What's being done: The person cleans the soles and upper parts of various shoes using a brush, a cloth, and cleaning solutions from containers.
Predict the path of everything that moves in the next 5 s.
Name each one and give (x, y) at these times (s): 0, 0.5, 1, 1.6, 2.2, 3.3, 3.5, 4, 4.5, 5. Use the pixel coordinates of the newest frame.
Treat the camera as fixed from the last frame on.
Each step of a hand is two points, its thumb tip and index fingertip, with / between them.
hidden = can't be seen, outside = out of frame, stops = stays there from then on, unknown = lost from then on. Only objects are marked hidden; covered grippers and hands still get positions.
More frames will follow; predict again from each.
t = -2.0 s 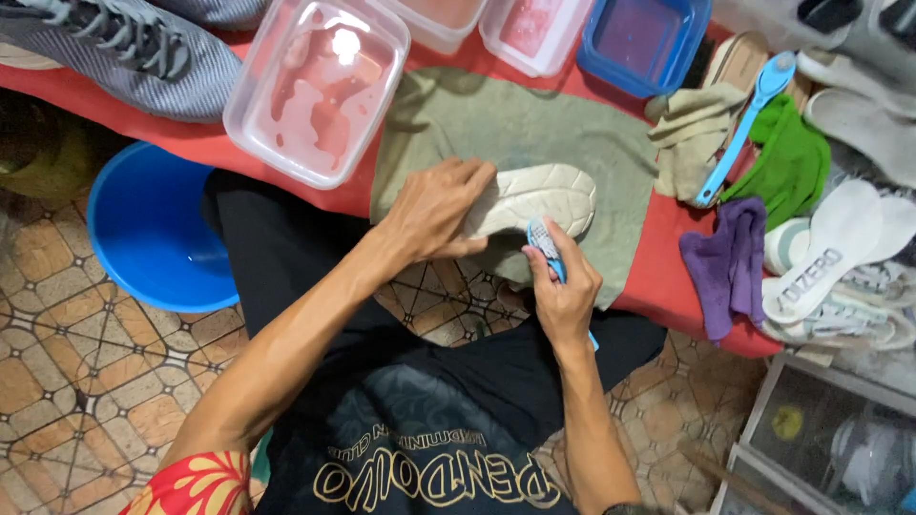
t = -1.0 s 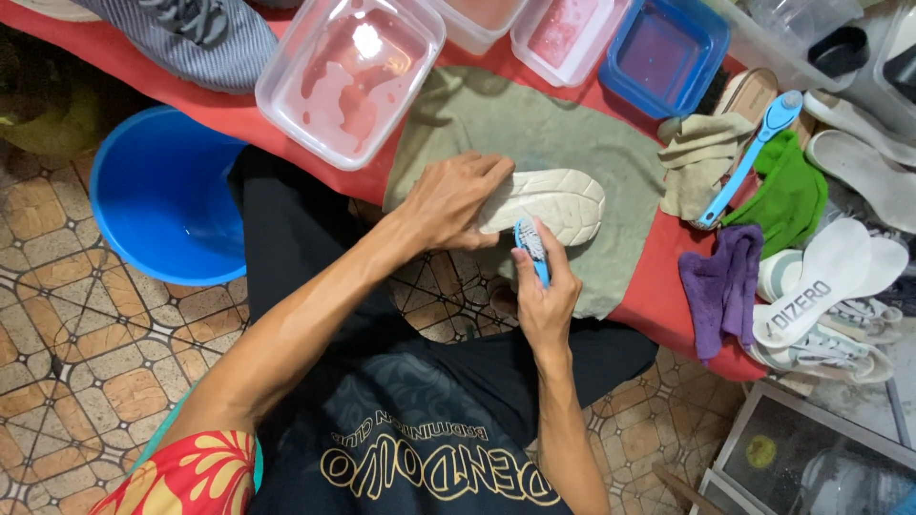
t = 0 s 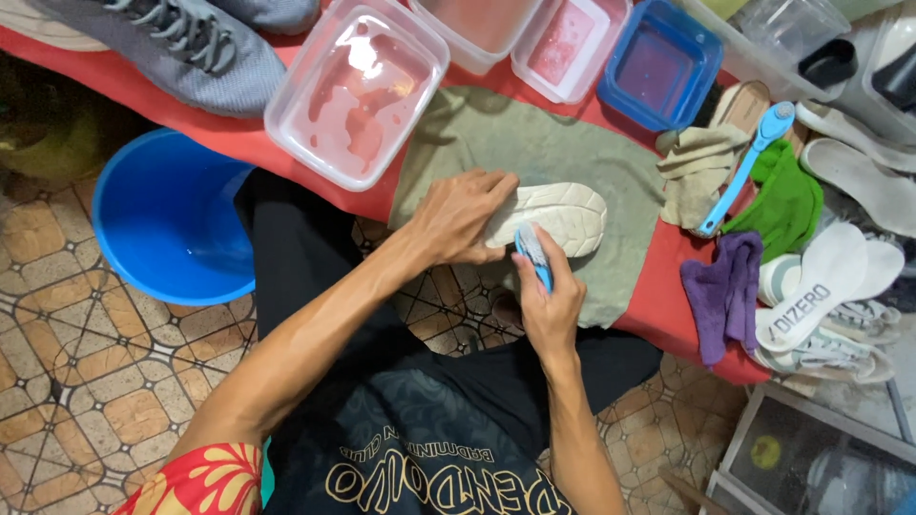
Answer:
blue long-handled scrub brush: (544, 276) (535, 274) (532, 263) (533, 263) (576, 288) (583, 294) (560, 262) (563, 277) (573, 291) (572, 289)
right hand: (513, 252)/(534, 223) (506, 248)/(527, 220) (502, 236)/(523, 205) (504, 236)/(525, 207) (547, 259)/(565, 235) (560, 265)/(577, 242) (540, 230)/(558, 204) (540, 243)/(556, 216) (552, 262)/(568, 241) (545, 253)/(564, 232)

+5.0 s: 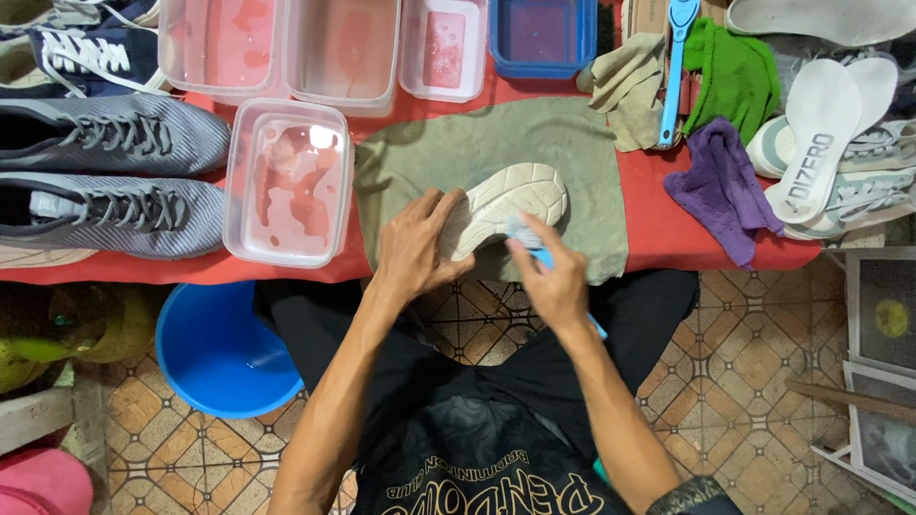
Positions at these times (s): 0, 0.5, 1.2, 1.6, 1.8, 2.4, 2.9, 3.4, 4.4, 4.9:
white-soled sneaker: (491, 205) (493, 206) (492, 205) (499, 209) (497, 212) (512, 193) (478, 217) (494, 195) (482, 215) (493, 209)
blue long-handled scrub brush: (548, 262) (540, 268) (541, 251) (567, 219) (560, 210) (521, 233) (530, 225) (520, 242) (538, 205) (565, 217)
right hand: (507, 242)/(516, 214) (509, 247)/(521, 220) (499, 231)/(508, 203) (528, 205)/(539, 186) (531, 191)/(544, 166) (485, 225)/(479, 196) (490, 219)/(493, 188) (486, 236)/(482, 204) (499, 198)/(500, 167) (542, 193)/(560, 172)

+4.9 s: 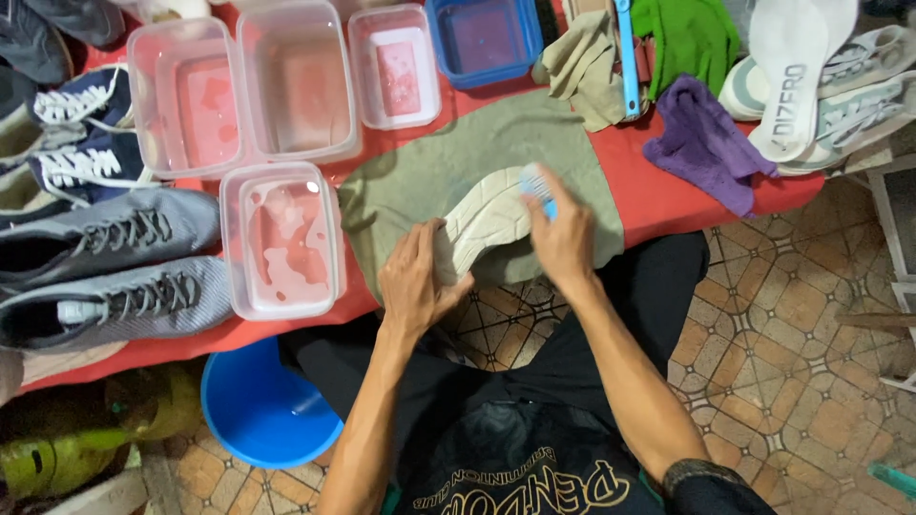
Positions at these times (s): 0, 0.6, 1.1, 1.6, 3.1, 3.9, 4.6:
blue long-handled scrub brush: (551, 210) (553, 213) (551, 205) (543, 192) (523, 204) (525, 252) (551, 214)
right hand: (522, 192)/(536, 167) (522, 194)/(528, 172) (520, 186)/(524, 166) (511, 177)/(516, 156) (490, 196)/(496, 173) (491, 246)/(496, 215) (481, 241)/(472, 229)

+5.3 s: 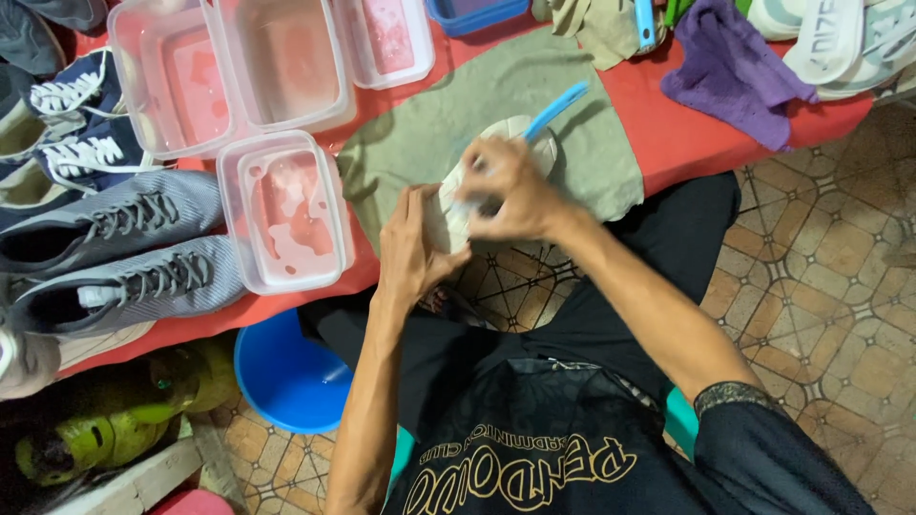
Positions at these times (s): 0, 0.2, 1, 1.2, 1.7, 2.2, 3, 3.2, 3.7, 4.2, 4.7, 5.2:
white-soled sneaker: (455, 189) (488, 148) (452, 196) (481, 151) (453, 189) (459, 179) (469, 190) (479, 181) stops
blue long-handled scrub brush: (528, 136) (508, 142) (527, 134) (510, 144) (528, 141) (555, 217) (550, 211) (564, 185) (581, 160) (577, 155) (558, 172) (561, 199)
right hand: (470, 217)/(469, 203) (454, 236)/(449, 220) (467, 204)/(463, 184) (453, 227)/(450, 214) (471, 211)/(467, 195) (461, 204)/(471, 187) (485, 178)/(493, 151) (515, 154)/(530, 127) (542, 144)/(549, 124) (539, 139)/(541, 123) (513, 146)/(523, 125) (497, 165)/(505, 143)

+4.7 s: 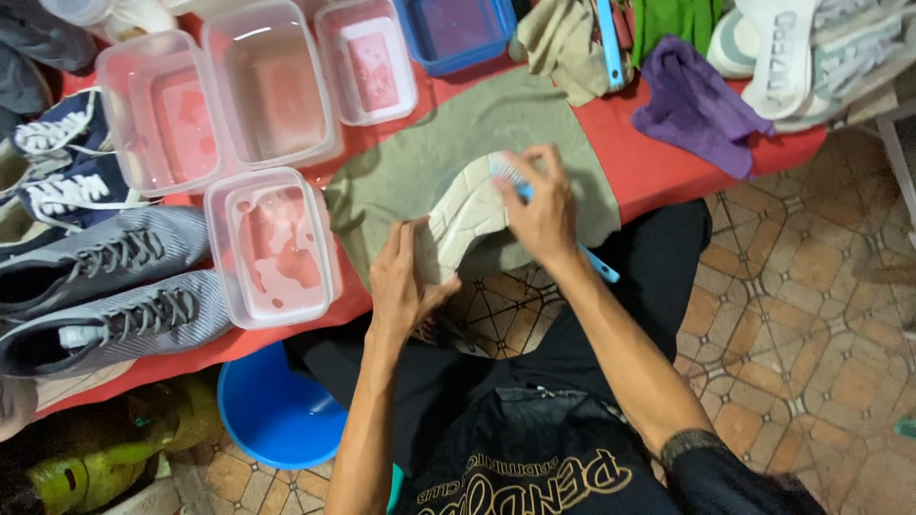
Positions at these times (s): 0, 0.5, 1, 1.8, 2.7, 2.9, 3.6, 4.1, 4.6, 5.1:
blue long-handled scrub brush: (538, 206) (541, 230) (556, 188) (577, 189) (575, 138) (581, 141) (565, 137) stops
clear round plastic cup: hidden hidden hidden hidden hidden hidden outside outside outside (176, 100)
left hand: (456, 281)/(427, 223) (457, 283)/(431, 226) (456, 282)/(429, 225) (455, 281)/(427, 226) (460, 283)/(429, 226) (456, 279)/(425, 224) (446, 312)/(364, 279) (429, 328)/(358, 308) (436, 327)/(380, 303) (412, 330)/(356, 307)
right hand: (496, 180)/(505, 161) (481, 198)/(488, 177) (519, 173)/(523, 155) (507, 174)/(512, 150) (515, 105)/(524, 74) (514, 124)/(527, 87) (639, 199)/(639, 180) outside outside (212, 37)/(204, 15)

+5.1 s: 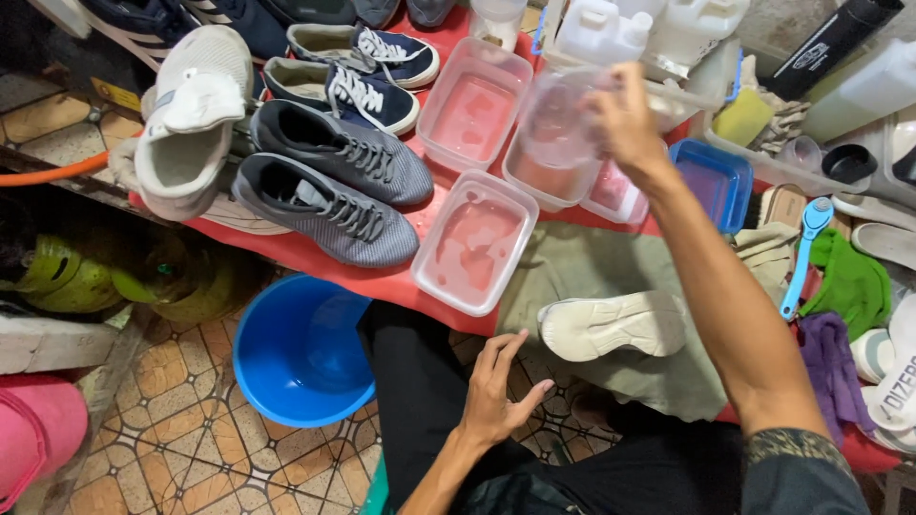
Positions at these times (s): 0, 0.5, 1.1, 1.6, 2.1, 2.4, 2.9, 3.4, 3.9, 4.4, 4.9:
white-soled sneaker: (613, 325) (613, 325) (613, 325) (602, 323) (568, 432) (546, 431) (548, 414) (551, 410) stops
clear round plastic cup: (563, 117) (467, 88) (545, 155) (740, 345) (717, 455) (629, 456) (643, 448) (639, 438) (640, 429) (630, 428) (638, 432)
left hand: (549, 381)/(523, 332) (523, 385)/(494, 338) (574, 385)/(541, 299) (601, 370)/(581, 305) (582, 493)/(581, 415) (576, 489)/(574, 415) (586, 463)/(582, 401) (584, 450)/(578, 390) (573, 443)/(573, 388) (568, 440)/(564, 389) (567, 436)/(570, 386)
right hand: (594, 96)/(604, 82) (493, 62)/(486, 51) (576, 127)/(590, 136) (781, 313)/(743, 310) (760, 449)/(728, 427) (651, 457)/(647, 436) (627, 449)/(658, 431) (617, 444)/(659, 428) (618, 442)/(665, 428) (606, 452)/(654, 430) (615, 460)/(666, 436)

